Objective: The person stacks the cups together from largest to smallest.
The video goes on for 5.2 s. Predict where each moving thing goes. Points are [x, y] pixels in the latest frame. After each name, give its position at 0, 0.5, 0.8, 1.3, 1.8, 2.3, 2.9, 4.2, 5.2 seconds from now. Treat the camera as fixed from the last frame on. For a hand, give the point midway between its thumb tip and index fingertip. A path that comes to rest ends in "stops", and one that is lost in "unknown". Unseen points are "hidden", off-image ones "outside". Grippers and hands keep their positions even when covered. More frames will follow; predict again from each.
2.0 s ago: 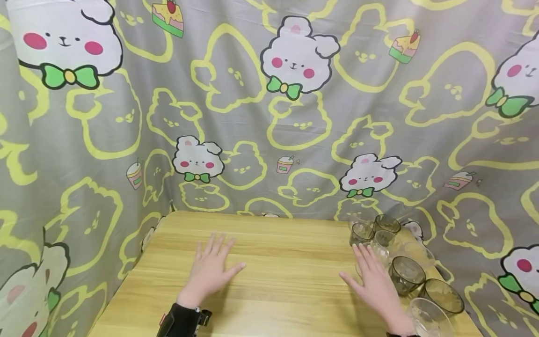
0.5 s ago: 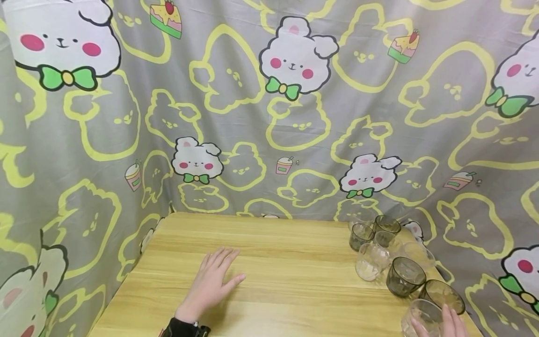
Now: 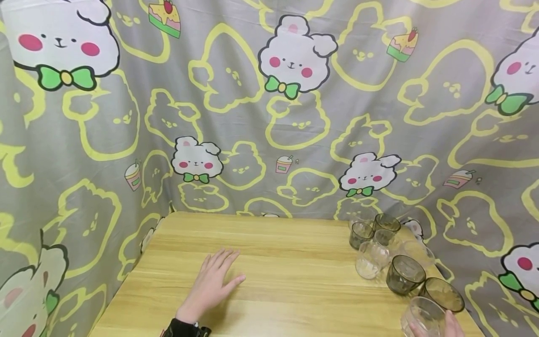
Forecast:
clear glass cup: [411, 313] [399, 309] [393, 307] [360, 296] [327, 289] [304, 285] [295, 281] stops

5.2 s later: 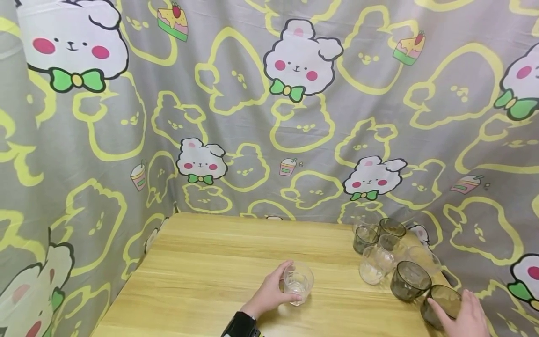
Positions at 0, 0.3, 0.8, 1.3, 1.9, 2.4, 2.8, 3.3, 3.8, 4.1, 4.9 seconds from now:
smoky gray glass cup: [443, 307] [442, 307] [442, 307] [446, 306] [447, 291] [429, 280] [398, 272] [366, 262] [341, 256] [323, 257] [300, 268]
right hand: [455, 298] [454, 300] [456, 302] [460, 301] [459, 283] [439, 273] [404, 265] [368, 257] [344, 250] [324, 252] [299, 263]

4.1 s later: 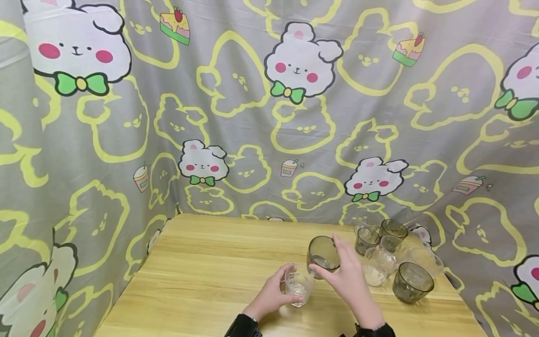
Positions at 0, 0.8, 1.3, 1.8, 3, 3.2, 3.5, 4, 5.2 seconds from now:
smoky gray glass cup: [323, 257] [301, 269] [299, 273] stops
right hand: [324, 253] [300, 264] [298, 269] [299, 269] [360, 263] [374, 263] [392, 268] [419, 276] [422, 278]

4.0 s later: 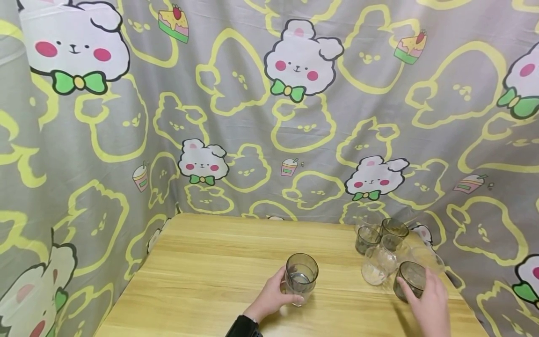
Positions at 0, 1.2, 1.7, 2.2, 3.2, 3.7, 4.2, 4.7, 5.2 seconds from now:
smoky gray glass cup: [412, 281] [413, 281] [414, 281] [416, 284] [409, 264] [389, 258] [365, 249] [340, 246] [317, 250]
right hand: [420, 275] [423, 278] [423, 279] [426, 280] [419, 261] [396, 255] [369, 244] [344, 243] [320, 248]

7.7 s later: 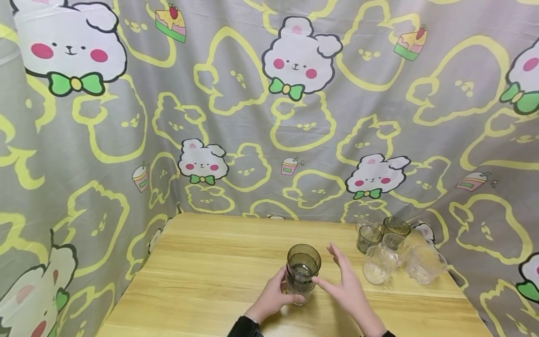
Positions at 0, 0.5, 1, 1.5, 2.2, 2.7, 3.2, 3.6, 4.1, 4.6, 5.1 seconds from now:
clear glass cup: [381, 265] [381, 265] [381, 265] [381, 265] [381, 264] [380, 264] [376, 257] [372, 250] [364, 243] [356, 241] [341, 241]
right hand: [323, 261] [349, 257] [373, 259] [387, 261] [388, 261] [388, 263] [382, 256] [378, 247] [371, 241] [361, 238] [346, 238]

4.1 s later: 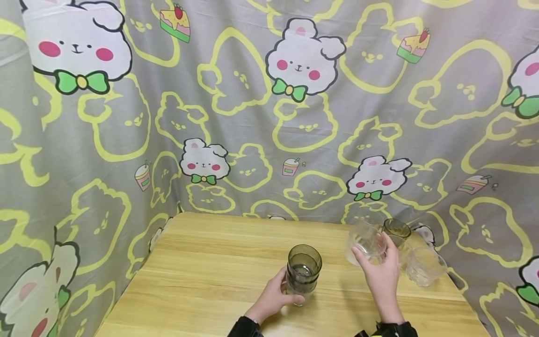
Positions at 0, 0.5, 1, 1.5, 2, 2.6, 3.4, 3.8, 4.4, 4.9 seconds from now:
clear glass cup: [365, 244] [357, 241] [342, 242] [325, 245] [312, 251] [305, 257] stops
right hand: [372, 242] [362, 239] [347, 239] [328, 243] [315, 249] [309, 254] [312, 253] [321, 255] [342, 254] [367, 251]

